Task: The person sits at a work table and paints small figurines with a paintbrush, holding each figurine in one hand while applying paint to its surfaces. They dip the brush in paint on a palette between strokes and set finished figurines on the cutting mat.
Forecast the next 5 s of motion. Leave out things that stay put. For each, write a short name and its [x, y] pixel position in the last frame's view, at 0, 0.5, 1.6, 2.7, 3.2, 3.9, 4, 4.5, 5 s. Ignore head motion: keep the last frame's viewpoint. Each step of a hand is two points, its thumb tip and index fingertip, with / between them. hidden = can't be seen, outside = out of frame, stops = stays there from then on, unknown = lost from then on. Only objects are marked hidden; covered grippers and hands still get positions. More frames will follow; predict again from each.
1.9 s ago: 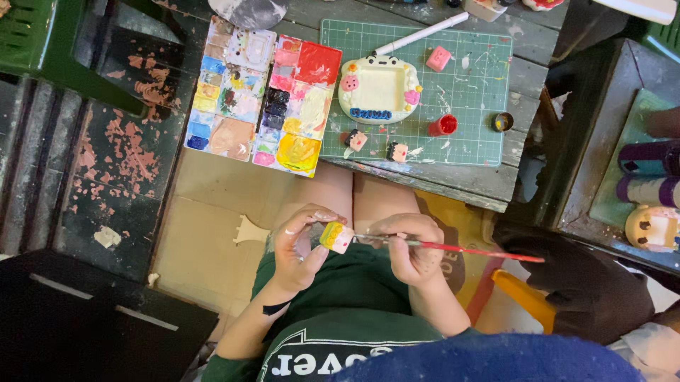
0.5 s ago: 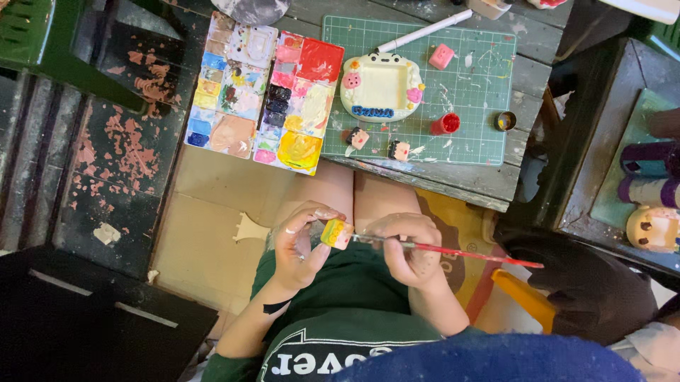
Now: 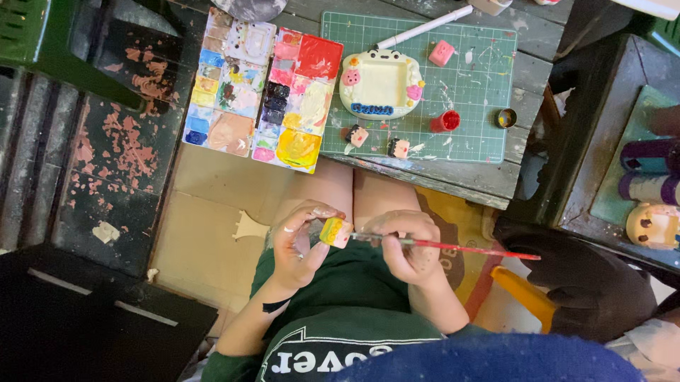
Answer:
red-handled paintbrush: [446, 246] [450, 243] [447, 240] [444, 237] [437, 213] [440, 262] [441, 261] [441, 255] [468, 224]
yellow-haired cube figurine: [336, 232] [335, 231] [338, 223] [333, 217] [335, 218] [336, 220] [336, 218] [336, 217] [338, 208]
left hand: [328, 242]/[325, 214] [324, 242]/[321, 214] [318, 226]/[344, 210] [319, 226]/[337, 203] [324, 229]/[334, 204] [334, 237]/[321, 211] [334, 235]/[320, 210] [336, 235]/[321, 211] [334, 227]/[322, 203]
right hand: [389, 232]/[384, 229] [398, 234]/[395, 230] [396, 226]/[397, 221] [393, 223]/[393, 219] [391, 209]/[390, 203] [385, 237]/[382, 234] [384, 232]/[381, 230] [384, 232]/[382, 228] [433, 197]/[435, 191]

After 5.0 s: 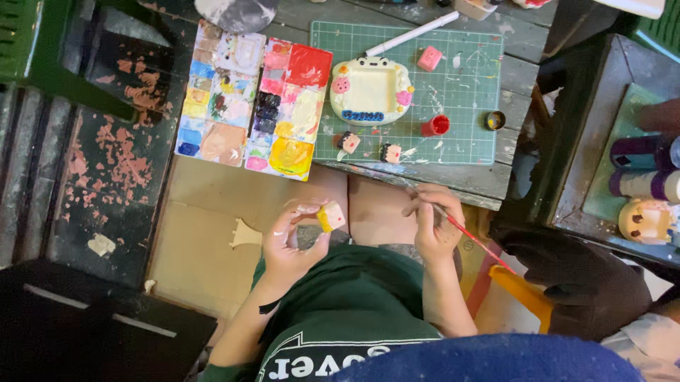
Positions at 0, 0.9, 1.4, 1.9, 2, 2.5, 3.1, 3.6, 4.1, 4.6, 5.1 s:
red-handled paintbrush: [460, 228] [530, 222] [518, 230] [511, 237] [506, 241] [518, 231] [544, 203] [549, 204] [540, 205] stops
yellow-haired cube figurine: [330, 216] [414, 188] [420, 215] [409, 218] [408, 218] [406, 216] [454, 184] [463, 153] stops
left hand: [328, 235]/[315, 212] [414, 190]/[425, 161] [426, 219]/[434, 190] [413, 224]/[419, 193] [411, 225]/[417, 194] [406, 222]/[415, 190] [458, 191]/[460, 167] [468, 161]/[467, 136] [437, 187]/[435, 172] [365, 150]/[335, 123] [367, 141]/[345, 111]
right hand: [425, 202]/[427, 196] [509, 192]/[504, 188] [482, 215]/[475, 211] [472, 218]/[467, 213] [466, 219]/[460, 216] [482, 214]/[477, 210] [525, 175]/[521, 172] [536, 179]/[531, 176] [527, 178]/[523, 176] stops

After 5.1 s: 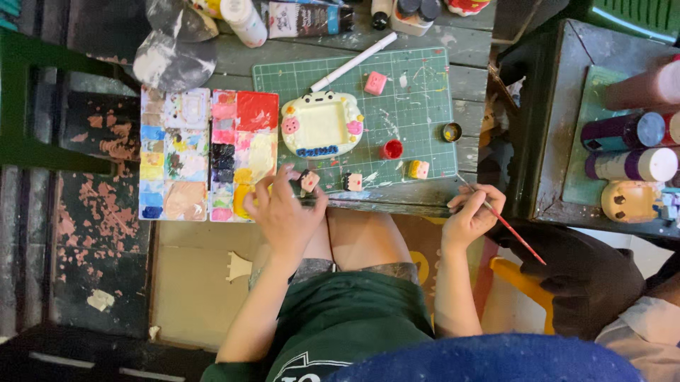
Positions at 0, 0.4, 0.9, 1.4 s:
red-handled paintbrush: [501, 220] [489, 217] [460, 201] [442, 166]
yellow-haired cube figurine: [419, 169] [419, 169] [423, 168] [423, 135]
black-haired cube figurine: [308, 181] [382, 103] [423, 84] [423, 84]
left hand: [316, 185]/[286, 163] [388, 112]/[387, 57] [418, 93]/[430, 38] [383, 80]/[394, 56]
right hand: [482, 192]/[479, 188] [473, 187]/[473, 179] [437, 179]/[457, 169] [434, 140]/[452, 135]

